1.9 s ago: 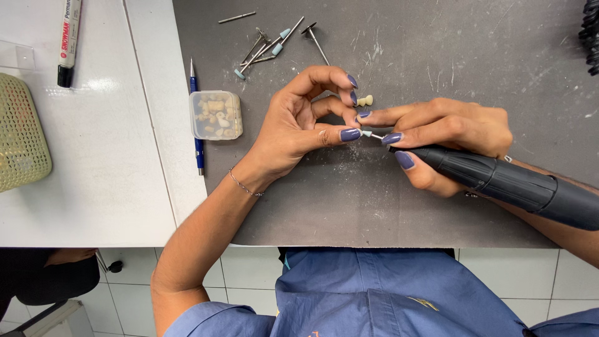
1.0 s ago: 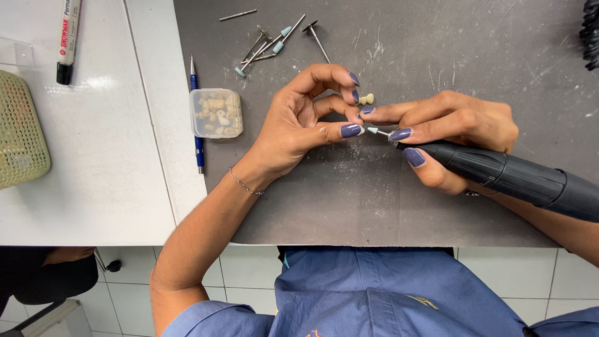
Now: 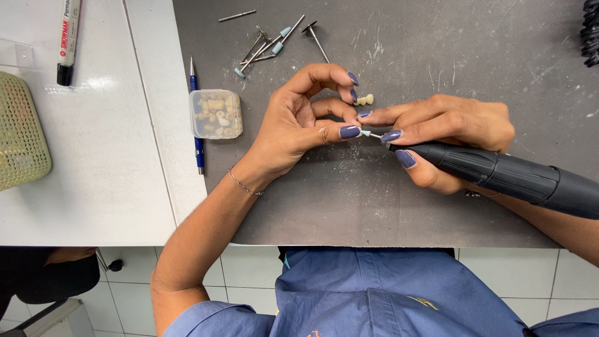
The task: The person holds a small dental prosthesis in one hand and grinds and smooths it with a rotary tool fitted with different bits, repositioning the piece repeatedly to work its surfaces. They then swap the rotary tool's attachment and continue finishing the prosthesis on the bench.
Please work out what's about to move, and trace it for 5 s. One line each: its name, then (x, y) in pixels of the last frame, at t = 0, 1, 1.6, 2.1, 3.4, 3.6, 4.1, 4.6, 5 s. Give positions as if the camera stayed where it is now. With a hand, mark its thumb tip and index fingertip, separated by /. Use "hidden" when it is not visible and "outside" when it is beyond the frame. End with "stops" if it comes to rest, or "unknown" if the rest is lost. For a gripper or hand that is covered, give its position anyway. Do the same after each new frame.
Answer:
right hand: (402, 145)/(401, 137) (403, 145)/(401, 138) (402, 145)/(402, 137) (397, 150)/(400, 139) (392, 162)/(395, 141) stops

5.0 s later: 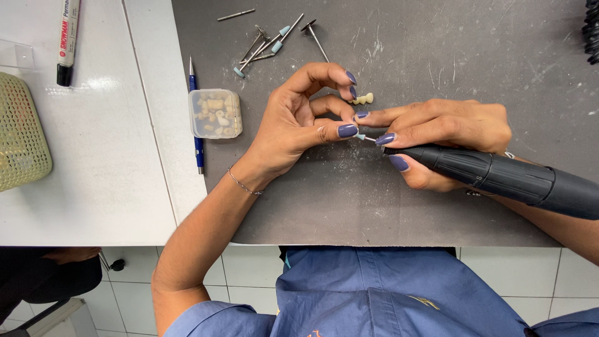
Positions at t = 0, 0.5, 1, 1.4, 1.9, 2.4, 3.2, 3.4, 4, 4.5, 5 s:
black rotary handpiece: (492, 175) (493, 175) (493, 174) (492, 171) (493, 170) (487, 166) (433, 149) (388, 113) (353, 104) (348, 89) (359, 131)
small single tooth crown: hidden hidden (357, 131) (357, 130) (358, 128) (326, 125) (276, 121) stops
blue-tipped grinding bit: (366, 138) (366, 137) (367, 135) (366, 135) (368, 129) (376, 110) (339, 99) (287, 66) (251, 58) (246, 65) (279, 128)
left hand: (346, 133)/(344, 83) (348, 132)/(344, 84) (348, 131)/(347, 83) (347, 131)/(344, 85) (348, 127)/(345, 84) (343, 102)/(335, 71) (362, 123)/(376, 107) (319, 92)/(333, 71) (285, 81)/(271, 49) (282, 79)/(262, 47) (322, 145)/(339, 127)
right hand: (395, 160)/(398, 141) (397, 158)/(399, 141) (397, 152)/(400, 140) (397, 155)/(400, 140) (400, 144)/(400, 133) (405, 144)/(410, 118) (365, 161)/(370, 99) (363, 140)/(367, 82) (388, 159)/(389, 164) (364, 214)/(347, 202) (379, 131)/(394, 115)

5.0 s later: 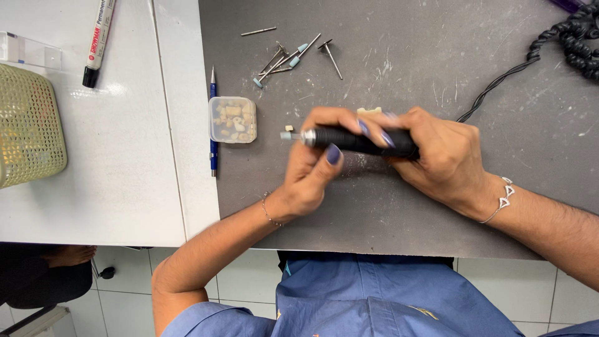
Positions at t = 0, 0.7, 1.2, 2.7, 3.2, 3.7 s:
black rotary handpiece: (367, 142) (365, 220) (362, 153) (380, 115) (382, 104) (371, 116)
blue-tipped grinding bit: (291, 136) (292, 254) hidden hidden hidden hidden
thin metal bur: (258, 31) (258, 31) (258, 31) (258, 31) (258, 31) (282, 60)
left hand: (335, 152)/(349, 137) (365, 260)/(321, 241) (265, 131)/(303, 135) (244, 51)/(243, 8) (240, 28)/outside (282, 67)/(275, 32)
right hand: (383, 143)/(399, 129) (398, 219)/(365, 203) (380, 190)/(375, 175) (380, 167)/(402, 168) (377, 160)/(398, 161) (375, 158)/(392, 158)

